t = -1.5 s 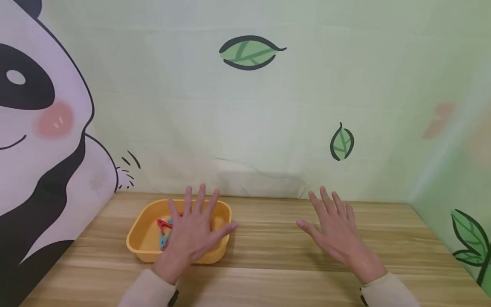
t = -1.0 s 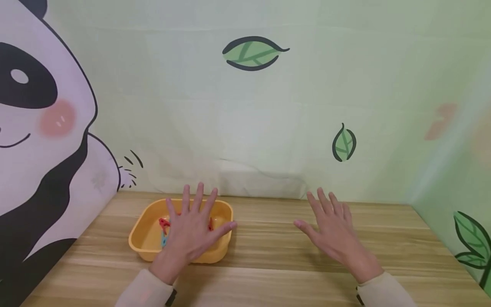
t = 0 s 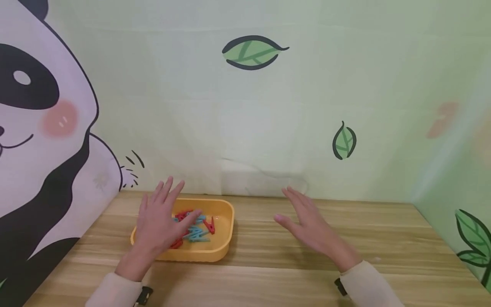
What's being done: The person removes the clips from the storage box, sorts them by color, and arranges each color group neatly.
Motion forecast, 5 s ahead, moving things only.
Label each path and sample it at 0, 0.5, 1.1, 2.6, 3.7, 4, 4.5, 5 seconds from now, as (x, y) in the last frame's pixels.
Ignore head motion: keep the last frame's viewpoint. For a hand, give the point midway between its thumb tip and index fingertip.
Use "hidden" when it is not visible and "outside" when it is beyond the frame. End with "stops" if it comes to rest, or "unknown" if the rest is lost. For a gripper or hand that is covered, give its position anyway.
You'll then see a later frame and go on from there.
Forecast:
left hand: (194, 193) (184, 194) (164, 196) (150, 208) stops
right hand: (274, 198) (262, 197) (245, 199) (228, 198) (209, 211) (207, 216) (208, 217) (207, 221)

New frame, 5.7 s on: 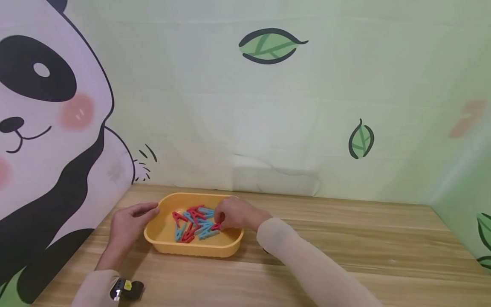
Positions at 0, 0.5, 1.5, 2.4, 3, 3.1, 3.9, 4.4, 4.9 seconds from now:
red plastic clip: (217, 226) (217, 214) (254, 194) (275, 201) (276, 212) stops
right hand: (218, 221) (217, 212) (249, 193) (269, 201) (273, 210) (273, 210) (274, 216) stops

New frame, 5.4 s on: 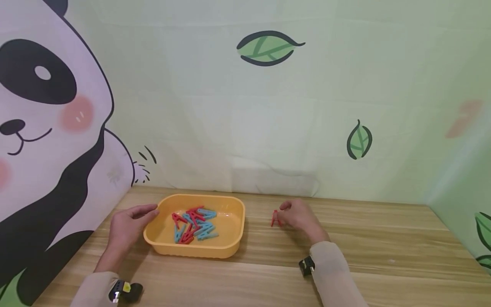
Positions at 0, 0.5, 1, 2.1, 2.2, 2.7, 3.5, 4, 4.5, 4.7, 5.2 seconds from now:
red plastic clip: (196, 216) (196, 216) (196, 216) (196, 216) (196, 216) (193, 213) (194, 215) (198, 208) (224, 194) (236, 191) (269, 194)
right hand: (273, 209) (261, 195) (234, 192) (199, 200) (198, 202) (195, 210) (196, 213) (199, 205) (220, 193) (231, 190) (261, 192)

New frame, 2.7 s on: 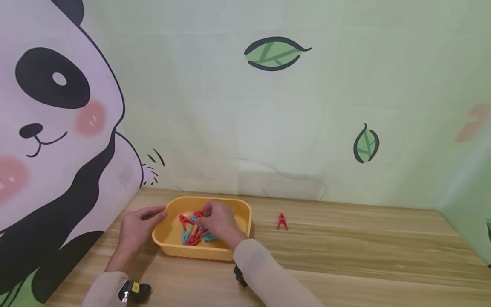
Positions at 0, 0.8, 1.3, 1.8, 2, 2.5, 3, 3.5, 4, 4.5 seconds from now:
red plastic clip: (200, 215) (201, 217) (204, 210) (230, 196) (242, 194) (275, 197) (295, 205) (301, 216) stops
right hand: (202, 211) (203, 215) (205, 207) (227, 195) (238, 193) (267, 195) (286, 204) (293, 215) stops

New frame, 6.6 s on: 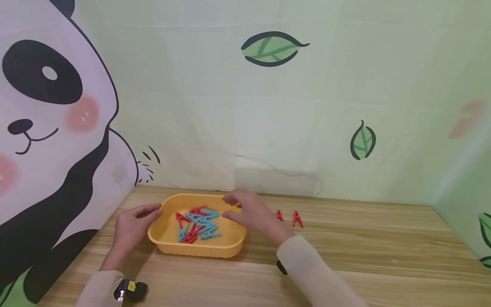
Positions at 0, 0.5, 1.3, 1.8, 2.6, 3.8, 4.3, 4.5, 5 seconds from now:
red plastic clip: (193, 231) (193, 231) (190, 231) (192, 233) (195, 223) (258, 200) (287, 199) (295, 199) (307, 205)
right hand: (222, 204) (200, 217) (188, 226) (193, 227) (194, 220) (251, 197) (281, 197) (289, 197) (300, 201)

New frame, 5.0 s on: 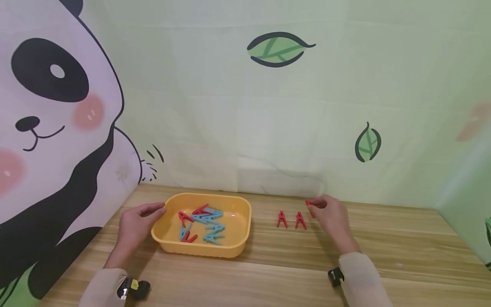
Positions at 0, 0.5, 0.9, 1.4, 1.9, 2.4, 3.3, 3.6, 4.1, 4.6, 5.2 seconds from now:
red plastic clip: (310, 206) (316, 214) (316, 223) stops
right hand: (303, 202) (308, 209) (309, 214) (309, 217) (309, 212) (276, 195) (212, 215) (201, 220) (191, 229) stops

